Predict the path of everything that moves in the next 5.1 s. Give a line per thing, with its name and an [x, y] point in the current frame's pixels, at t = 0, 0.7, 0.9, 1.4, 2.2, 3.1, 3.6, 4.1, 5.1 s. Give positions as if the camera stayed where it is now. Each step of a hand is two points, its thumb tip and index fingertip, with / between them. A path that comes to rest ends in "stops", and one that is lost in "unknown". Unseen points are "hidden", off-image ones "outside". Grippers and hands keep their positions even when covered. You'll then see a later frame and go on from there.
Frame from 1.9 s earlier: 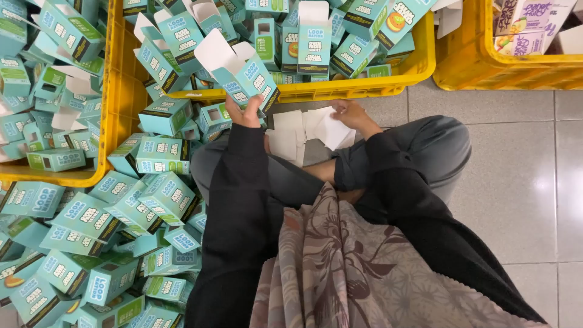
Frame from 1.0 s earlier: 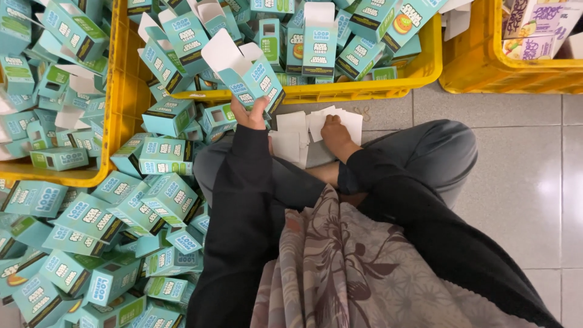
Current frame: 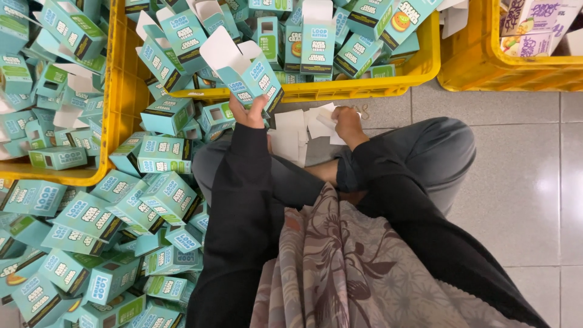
teal cream cracker box: [251, 79] [281, 88] [285, 94] [289, 91] [291, 81] [284, 82] [320, 106] [336, 137] [327, 144]
white card insert: [328, 120] [327, 121] [326, 123] [310, 99] hidden hidden hidden hidden hidden
left hand: [269, 96]/[253, 83] [281, 104]/[267, 78] [283, 107]/[276, 80] [284, 102]/[275, 77] [284, 96]/[279, 70] [292, 94]/[274, 75] [324, 121]/[305, 88] [335, 147]/[320, 110] [319, 131]/[315, 112]
right hand: [340, 121]/[333, 118] [338, 134]/[340, 118] [333, 136]/[333, 117] [322, 110]/[305, 95] [288, 92]/[289, 98] [283, 91]/[278, 88] [333, 111]/[345, 71] [352, 115]/[343, 108] [348, 115]/[347, 118]

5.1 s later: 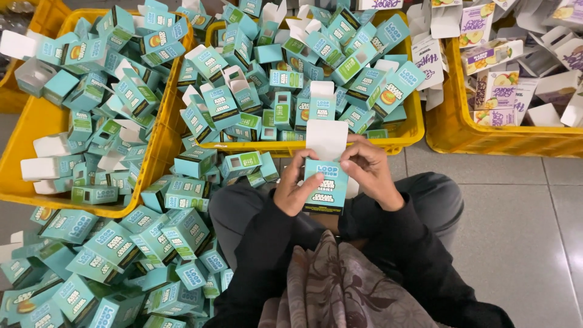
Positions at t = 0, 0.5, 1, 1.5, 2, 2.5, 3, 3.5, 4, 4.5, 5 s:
teal cream cracker box: [325, 185] [321, 168] [328, 170] [326, 169] [326, 167] [309, 177] [143, 187] [131, 183] [147, 176] [141, 210] [141, 210]
left hand: [318, 174]/[316, 159] [351, 190]/[303, 138] [338, 191]/[299, 139] [338, 190]/[294, 138] [343, 185]/[295, 134] [324, 195]/[301, 154] [150, 184]/[108, 180] [125, 178]/[110, 182] [154, 169]/[133, 167] [117, 201]/[102, 199] [232, 187]/[225, 180]
right hand: [343, 162]/[342, 165] [331, 159]/[336, 155] [333, 160]/[328, 145] [333, 154]/[322, 146] [323, 163]/[319, 142] [336, 169]/[341, 145] [376, 180]/[375, 164] [374, 183]/[371, 171] [373, 180]/[370, 170] [373, 178]/[371, 164] [360, 100]/[380, 104]

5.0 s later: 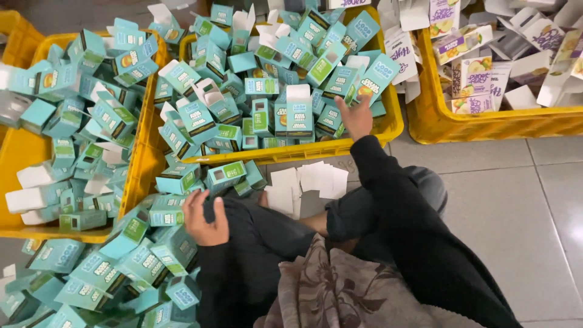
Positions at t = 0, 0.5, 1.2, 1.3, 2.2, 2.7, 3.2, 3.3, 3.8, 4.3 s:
teal cream cracker box: [342, 84] [340, 95] [316, 92] [294, 81] [239, 112] stops
teal cream cracker box: [300, 118] [300, 118] [300, 118] [300, 118] [306, 114] [237, 152] [217, 148] stops
left hand: [216, 195]/[208, 189] [236, 194]/[229, 187] [238, 193]/[231, 186] [237, 194]/[231, 187] [239, 193]/[231, 185] [261, 166]/[232, 153] [238, 156]/[210, 148] [239, 156]/[209, 147] [243, 156]/[212, 148] [244, 158]/[212, 150]
right hand: [338, 96]/[359, 98] [339, 115]/[357, 103] [320, 115]/[331, 98] [301, 104]/[310, 90] [309, 130]/[319, 105] [306, 170]/[297, 150] [322, 183]/[342, 170] [324, 184]/[341, 171] [330, 172]/[330, 167] [329, 171]/[332, 159]

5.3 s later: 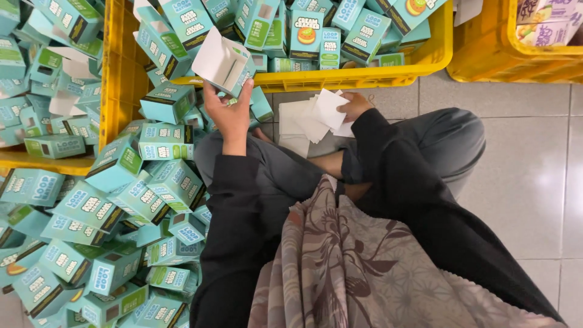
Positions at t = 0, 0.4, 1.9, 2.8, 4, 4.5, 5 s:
teal cream cracker box: [229, 67] [229, 68] [232, 67] [255, 72] [282, 73] [309, 107] [336, 145]
white card insert: [330, 108] [322, 121] [317, 110] [262, 70] hidden hidden hidden
left hand: [250, 82]/[212, 69] [252, 82]/[214, 69] [253, 81]/[219, 67] [265, 82]/[245, 57] [275, 82]/[265, 65] [313, 123]/[273, 77] [336, 150]/[324, 131]
right hand: [338, 109]/[339, 99] [326, 115]/[323, 99] [320, 121]/[317, 107] [265, 70]/[255, 68] [284, 84]/[283, 88] [330, 107]/[336, 66] [344, 117]/[348, 126]

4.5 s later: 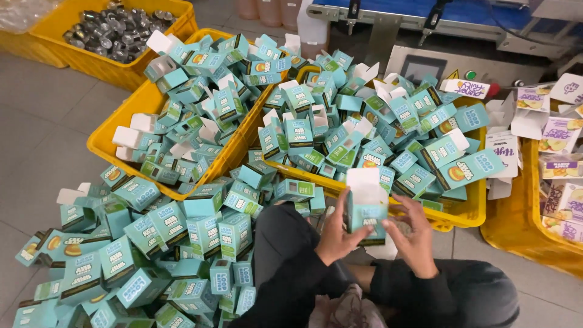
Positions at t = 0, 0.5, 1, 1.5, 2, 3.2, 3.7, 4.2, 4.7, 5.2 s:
teal cream cracker box: [368, 217] [381, 257] [394, 246] [394, 228] [381, 231] [393, 230] [393, 228] [391, 224] [390, 227] [394, 241]
left hand: [368, 229]/[348, 188] [382, 257]/[375, 240] [398, 251]/[386, 214] [404, 233]/[374, 191] [380, 220]/[377, 197] [414, 261]/[380, 189] [414, 255]/[384, 189] [415, 248]/[376, 185] [413, 253]/[376, 189] [398, 233]/[391, 203]
right hand: [383, 224]/[395, 196] [392, 237]/[394, 246] [407, 229]/[411, 224] [398, 219]/[410, 202] [398, 228]/[400, 212] [406, 223]/[404, 206] [410, 220]/[399, 209] [406, 230]/[409, 208] [417, 224]/[405, 217] [408, 230]/[410, 214]

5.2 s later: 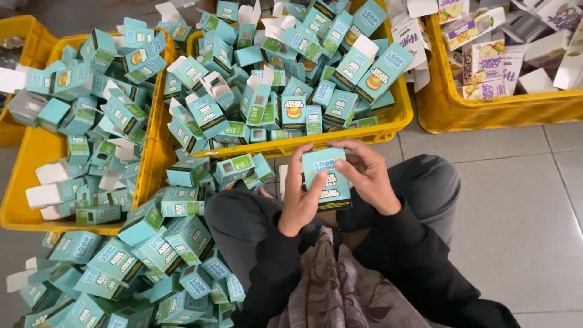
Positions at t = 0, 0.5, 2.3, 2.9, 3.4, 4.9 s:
teal cream cracker box: [353, 67] [353, 67] [355, 72] [268, 137] stops
left hand: [323, 170]/[310, 143] [324, 164]/[320, 151] [119, 251]/[81, 256] [282, 145]/[259, 132] [286, 147]/[261, 137] [287, 149]/[262, 138]
right hand: [336, 161]/[333, 144] [340, 160]/[341, 153] [366, 82]/[357, 80] [340, 150]/[339, 140] [314, 191]/[322, 169] [321, 176]/[318, 176]

